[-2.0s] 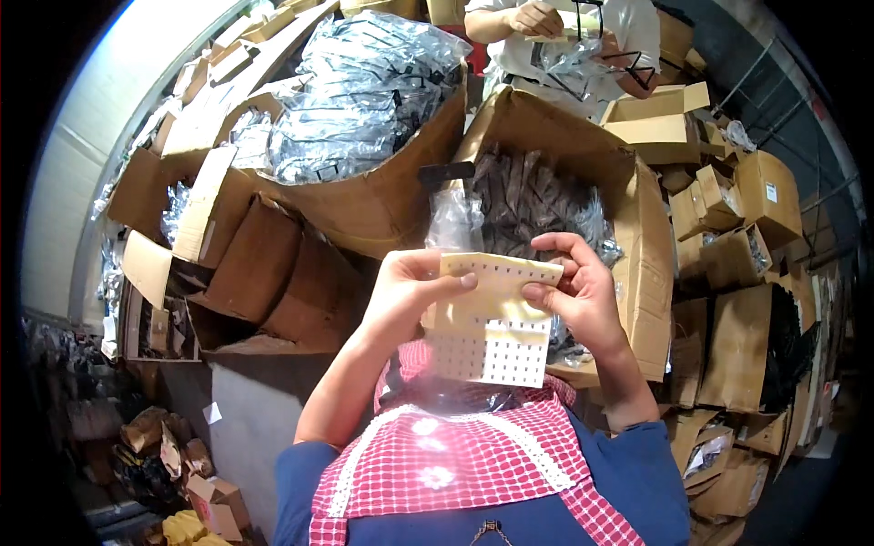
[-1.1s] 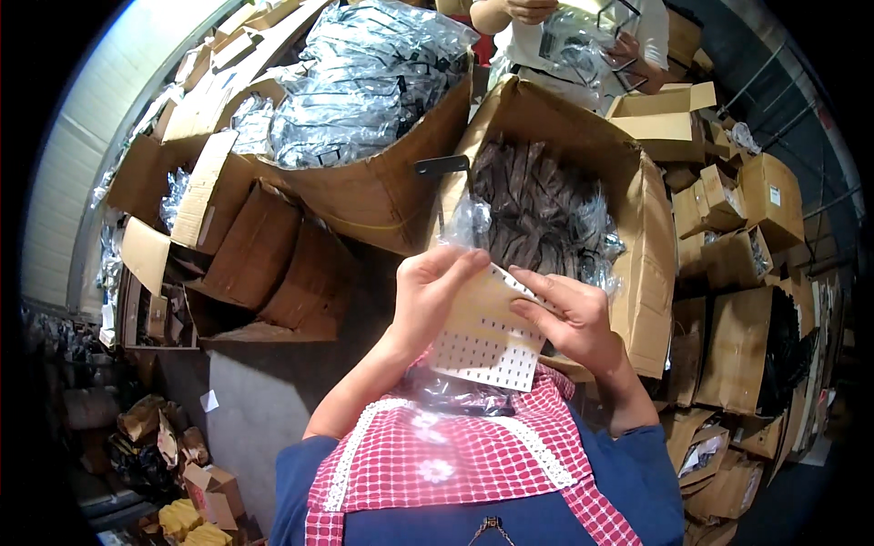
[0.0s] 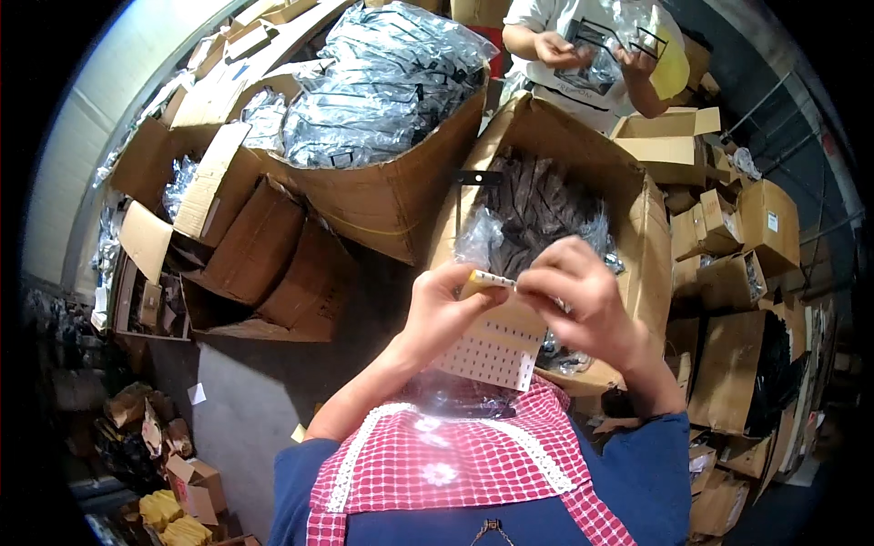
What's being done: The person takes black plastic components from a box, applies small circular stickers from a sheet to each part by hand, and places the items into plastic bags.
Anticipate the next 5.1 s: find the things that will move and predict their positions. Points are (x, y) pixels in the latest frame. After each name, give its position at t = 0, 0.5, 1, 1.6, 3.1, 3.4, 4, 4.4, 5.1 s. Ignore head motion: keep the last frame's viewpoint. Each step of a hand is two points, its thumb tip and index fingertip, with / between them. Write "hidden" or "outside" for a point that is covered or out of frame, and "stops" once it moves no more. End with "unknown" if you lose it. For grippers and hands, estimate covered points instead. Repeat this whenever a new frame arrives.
yellow sheet of round stickers: (494, 334) (502, 334) (411, 254) (153, 173) (480, 307) (436, 299) (482, 338) (462, 344) (479, 336)
black bracket in clear bag: (478, 246) (496, 246) (355, 180) hidden hidden hidden hidden hidden hidden
black bracket in clear bag: hidden hidden hidden hidden (571, 248) (611, 215) (567, 337) (515, 283) (498, 227)
left hand: (498, 297)/(497, 285) (505, 299)/(502, 280) (378, 212)/(379, 198) (145, 182)/(146, 172) (471, 267)/(479, 256) (421, 256)/(433, 247) (491, 326)/(507, 310) (467, 343)/(471, 335) (477, 314)/(477, 304)
right hand: (538, 289)/(534, 277) (540, 188)/(548, 178) (556, 193)/(570, 195) (577, 313)/(582, 318) (595, 262)/(592, 259) (640, 222)/(641, 216) (528, 318)/(515, 323) (535, 270)/(520, 264) (513, 297)/(511, 285)

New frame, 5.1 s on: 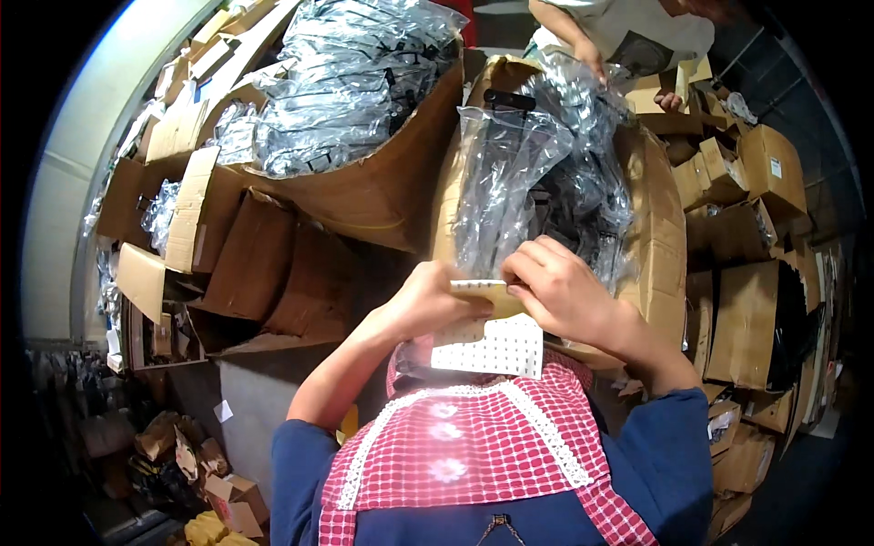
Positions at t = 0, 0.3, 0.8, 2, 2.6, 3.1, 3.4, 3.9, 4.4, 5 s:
yellow sheet of round stickers: (489, 332) (485, 333) (481, 337) (488, 350) (483, 347) (223, 215) (136, 212) (137, 197) (272, 221) (538, 249)
black bracket in clear bag: (494, 212) (489, 209) (465, 206) (532, 210) (520, 205) (170, 209) hidden hidden hidden hidden
black bracket in clear bag: hidden hidden hidden hidden hidden hidden hidden (596, 265) (605, 221) (501, 228)
left hand: (484, 307)/(483, 296) (482, 312)/(482, 295) (479, 319)/(474, 314) (491, 324)/(488, 308) (481, 320)/(482, 299) (207, 205)/(207, 188) (129, 234)/(124, 223) (140, 228)/(129, 211) (239, 230)/(240, 215) (521, 226)/(526, 206)
right hand: (519, 287)/(516, 276) (527, 299)/(518, 290) (561, 188)/(561, 183) (613, 123)/(612, 82) (572, 100)/(591, 92) (637, 138)/(639, 158) (638, 217)/(639, 220) (595, 279)/(618, 265) (621, 226)/(634, 217) (540, 262)/(528, 269)

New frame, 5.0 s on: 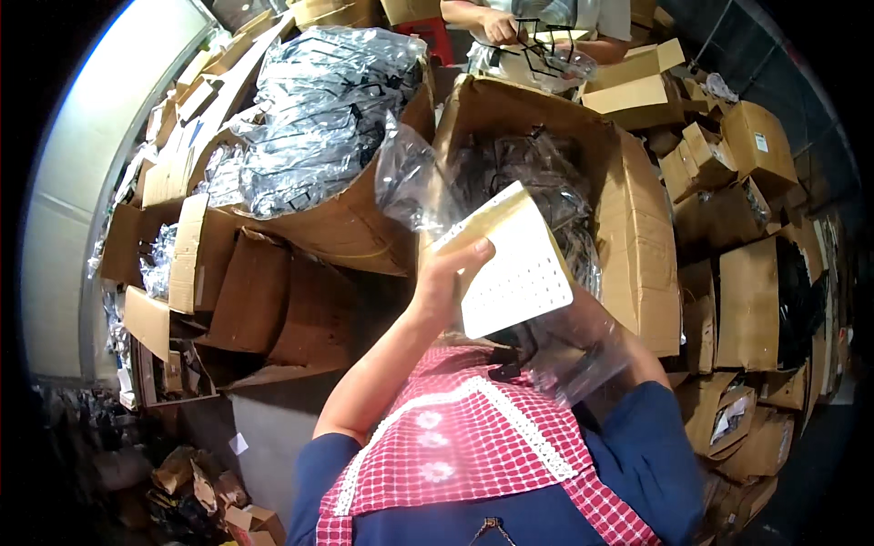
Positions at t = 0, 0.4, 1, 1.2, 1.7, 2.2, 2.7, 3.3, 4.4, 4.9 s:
yellow sheet of round stickers: (508, 262) (515, 273) (507, 281) (507, 283) (501, 276) (504, 278) (506, 279) (473, 250) (474, 258) (310, 219)
black bracket in clear bag: (471, 246) (443, 230) (445, 223) (447, 225) (438, 222) (434, 225) (434, 227) (422, 203) (435, 211) (258, 236)
left hand: (486, 243)/(494, 222) (493, 264)/(497, 249) (500, 271)/(499, 259) (501, 273)/(502, 259) (496, 265)/(493, 252) (498, 267)/(489, 249) (497, 270)/(491, 248) (466, 242)/(461, 230) (468, 243)/(467, 234) (283, 220)/(282, 208)
right hand: (514, 275)/(505, 283) (564, 199)/(557, 191) (545, 231)/(531, 221) (543, 235)/(535, 225) (526, 237)/(524, 229) (498, 194)/(502, 189) (495, 198)/(497, 198) (512, 275)/(511, 263) (497, 333)/(502, 327) (568, 247)/(580, 249)

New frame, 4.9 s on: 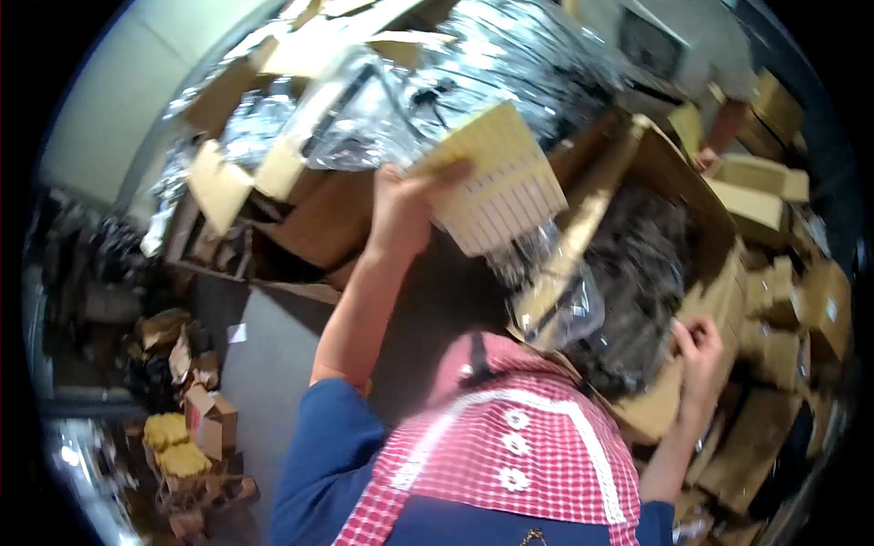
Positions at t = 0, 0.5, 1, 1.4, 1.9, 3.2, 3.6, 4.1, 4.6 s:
yellow sheet of round stickers: (492, 179) (234, 95) (214, 120) (293, 159) (469, 219) (597, 362) (604, 363) (598, 353) (582, 340)
black bracket in clear bag: (423, 164) (210, 113) hidden hidden hidden hidden hidden hidden hidden
black bracket in clear bag: hidden hidden hidden (655, 340) (708, 317) (595, 307) (603, 299) (604, 294) (605, 268)
left hand: (463, 163)/(463, 150) (206, 108)/(209, 99) (206, 143)/(202, 132) (263, 161)/(276, 151) (441, 208)/(442, 189) (602, 338)/(597, 326) (603, 333)/(603, 326) (602, 338)/(603, 326) (574, 318)/(577, 308)
right hand: (677, 323)/(685, 329) (673, 332)/(676, 336) (637, 349)/(638, 342) (651, 345)/(675, 340) (697, 347)/(697, 343) (623, 329)/(629, 312) (621, 352)/(625, 342) (687, 272)/(692, 270) (727, 285)/(727, 272)

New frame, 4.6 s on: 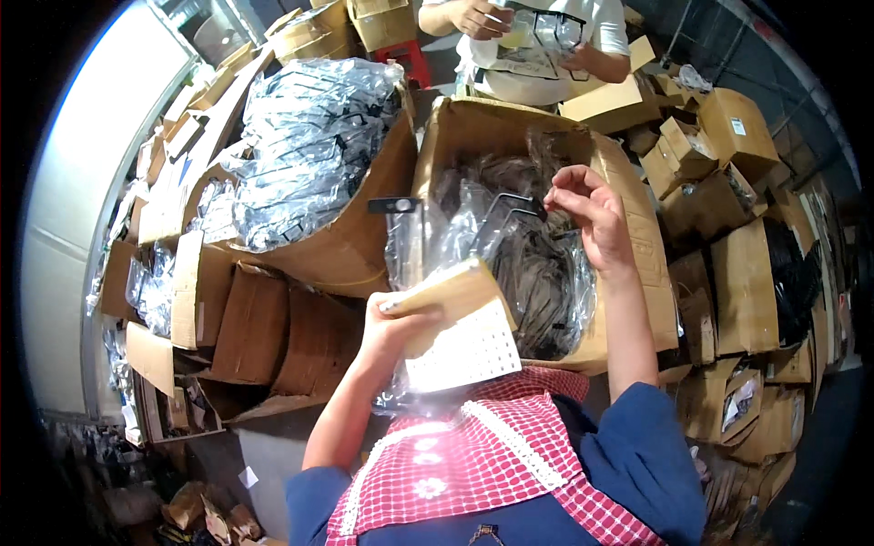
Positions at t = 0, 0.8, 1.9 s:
yellow sheet of round stickers: (457, 328) (448, 334) (110, 270)
black bracket in clear bag: (440, 257) (431, 260) (145, 307)
left hand: (436, 315)/(438, 304) (427, 324)/(428, 309) (119, 305)/(114, 286)
right hand: (563, 193)/(558, 181) (533, 217)/(536, 211) (492, 194)/(490, 197)

